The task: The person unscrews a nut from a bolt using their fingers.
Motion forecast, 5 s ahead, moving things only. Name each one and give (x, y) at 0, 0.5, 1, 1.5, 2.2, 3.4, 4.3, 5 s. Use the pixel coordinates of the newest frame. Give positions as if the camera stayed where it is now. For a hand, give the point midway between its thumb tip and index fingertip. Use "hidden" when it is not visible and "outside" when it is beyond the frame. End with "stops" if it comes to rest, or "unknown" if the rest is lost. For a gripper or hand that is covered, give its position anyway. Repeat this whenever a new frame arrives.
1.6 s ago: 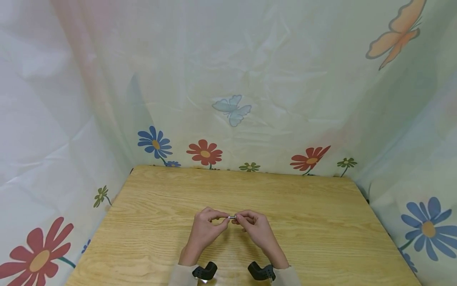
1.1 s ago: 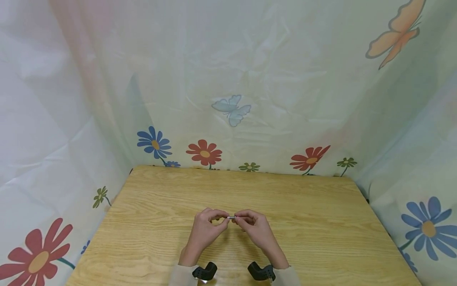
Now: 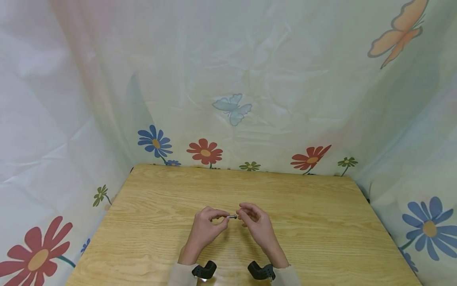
right hand: (249, 208) (245, 215) (245, 217) (245, 215) stops

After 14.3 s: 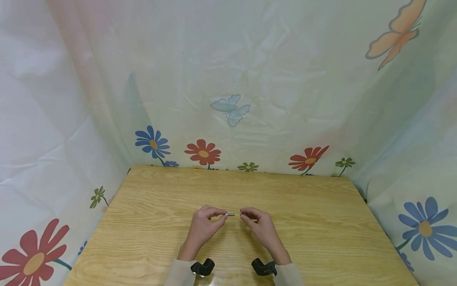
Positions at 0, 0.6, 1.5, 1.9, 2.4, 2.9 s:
small silver nut: (241, 214) (241, 219) (240, 223) stops
right hand: (250, 213) (249, 219) (248, 225) stops

